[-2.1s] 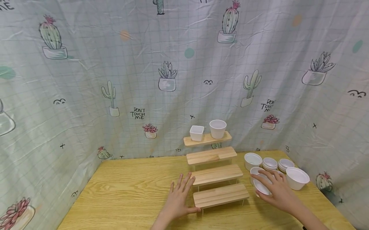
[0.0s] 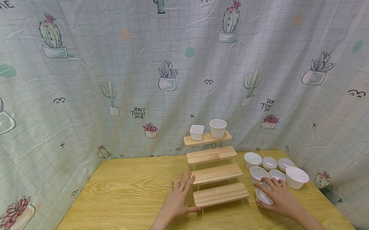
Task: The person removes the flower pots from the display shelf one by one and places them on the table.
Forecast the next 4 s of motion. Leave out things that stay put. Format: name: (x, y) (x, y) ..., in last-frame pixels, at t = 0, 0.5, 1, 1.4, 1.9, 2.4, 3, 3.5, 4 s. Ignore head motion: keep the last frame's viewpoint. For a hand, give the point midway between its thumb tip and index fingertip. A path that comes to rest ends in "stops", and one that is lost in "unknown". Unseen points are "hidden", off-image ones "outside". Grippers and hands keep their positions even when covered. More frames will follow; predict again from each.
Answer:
right hand: (255, 194) (256, 194) (256, 194) (256, 194) (253, 189) (243, 173) (230, 151) (222, 138) (215, 130)

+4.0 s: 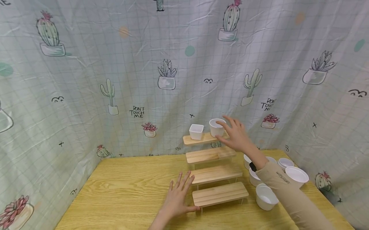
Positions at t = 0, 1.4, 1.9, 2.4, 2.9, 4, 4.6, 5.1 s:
round white plastic pot: (217, 127) (216, 128) (216, 128) (217, 128) (220, 131) (229, 142) (238, 150) (244, 159)
right hand: (215, 129) (208, 126) (208, 126) (209, 126) (212, 129) (221, 141) (229, 150) (235, 160)

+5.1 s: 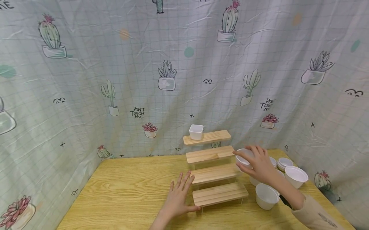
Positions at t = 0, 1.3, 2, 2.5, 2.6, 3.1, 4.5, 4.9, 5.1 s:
round white plastic pot: (244, 158) (266, 177) (281, 185) (289, 188) (290, 188) (292, 191) (289, 193) stops
right hand: (234, 159) (256, 177) (271, 184) (279, 185) (280, 185) (282, 189) (277, 193) (280, 195) (279, 192)

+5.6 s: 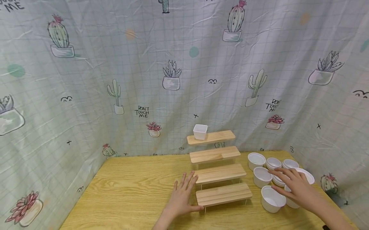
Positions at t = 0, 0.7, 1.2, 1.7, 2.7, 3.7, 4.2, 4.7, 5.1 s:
right hand: (269, 181) (253, 168) (239, 161) (227, 155) (208, 141) (195, 130) (192, 130) stops

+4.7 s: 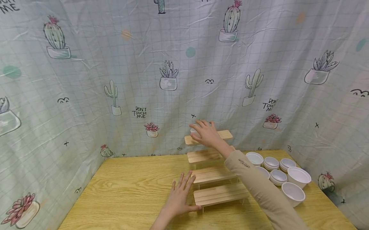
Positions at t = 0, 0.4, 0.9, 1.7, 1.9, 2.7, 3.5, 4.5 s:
small square white pot: (196, 132) (196, 132) (196, 132) (198, 134) (200, 136) (210, 148) (227, 162) (264, 181)
right hand: (189, 130) (188, 131) (188, 131) (192, 134) (194, 136) (202, 150) (219, 164) (254, 179)

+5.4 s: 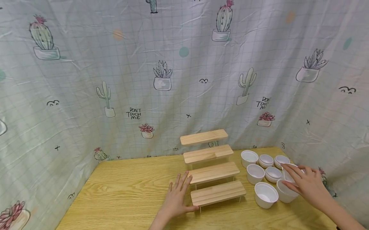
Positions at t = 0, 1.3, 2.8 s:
small square white pot: (290, 178) (309, 189) (307, 193)
right hand: (282, 175) (300, 189) (298, 193)

